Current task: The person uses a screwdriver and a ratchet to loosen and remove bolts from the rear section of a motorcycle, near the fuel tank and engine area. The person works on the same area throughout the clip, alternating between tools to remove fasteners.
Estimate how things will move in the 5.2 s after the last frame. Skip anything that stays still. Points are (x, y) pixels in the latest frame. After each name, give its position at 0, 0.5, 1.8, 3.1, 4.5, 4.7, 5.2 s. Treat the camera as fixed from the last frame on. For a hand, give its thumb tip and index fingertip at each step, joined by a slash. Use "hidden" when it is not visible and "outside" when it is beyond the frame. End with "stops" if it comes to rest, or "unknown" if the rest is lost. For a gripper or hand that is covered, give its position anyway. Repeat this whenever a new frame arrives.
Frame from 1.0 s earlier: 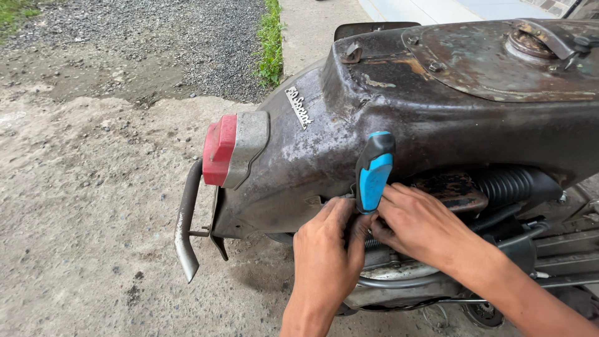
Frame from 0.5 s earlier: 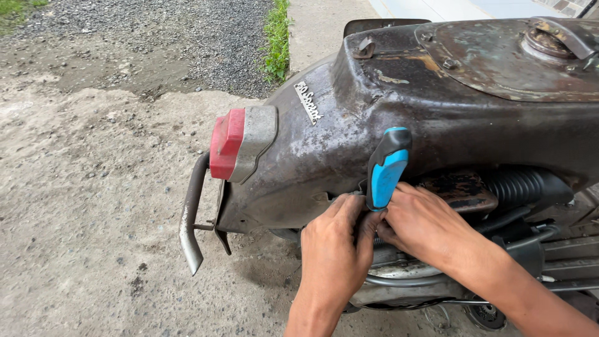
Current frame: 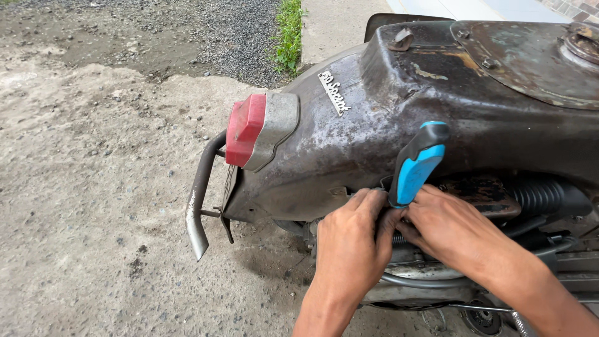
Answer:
blue and black handled ratchet: (416, 167) (419, 166) (418, 162) (404, 160) (401, 159) (403, 161) (407, 165)
long metal bolt: hidden hidden hidden (408, 222) (400, 217) (400, 217) (505, 202)
left hand: (397, 211)/(383, 212) (397, 212)/(383, 216) (386, 210)/(374, 214) (377, 209)/(360, 213) (372, 208)/(356, 211) (375, 207)/(358, 213) (378, 208)/(364, 212)
right hand: (398, 230)/(407, 225) (405, 224)/(414, 205) (410, 238)/(425, 231) (417, 234)/(416, 223) (411, 240)/(400, 224) (409, 240)/(402, 227) (537, 204)/(531, 189)

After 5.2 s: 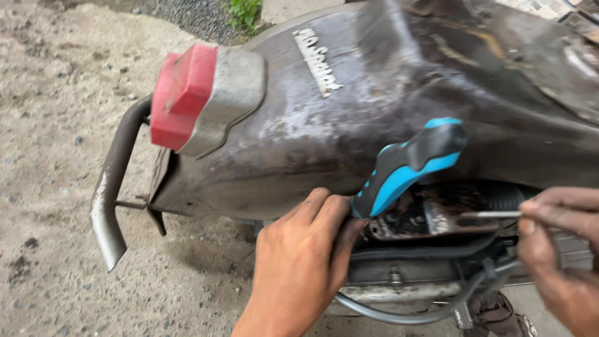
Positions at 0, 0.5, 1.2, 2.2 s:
blue and black handled ratchet: (404, 168) (453, 199) (424, 180) (481, 202)
long metal bolt: (493, 215) (528, 202) hidden hidden
left hand: (362, 221)/(343, 224) (438, 233)/(430, 229) (435, 211)/(430, 221) (471, 224)/(459, 218)
right hand: (530, 221)/(524, 204) (537, 207)/(542, 195) (549, 210)/(560, 194) (504, 205)/(497, 193)

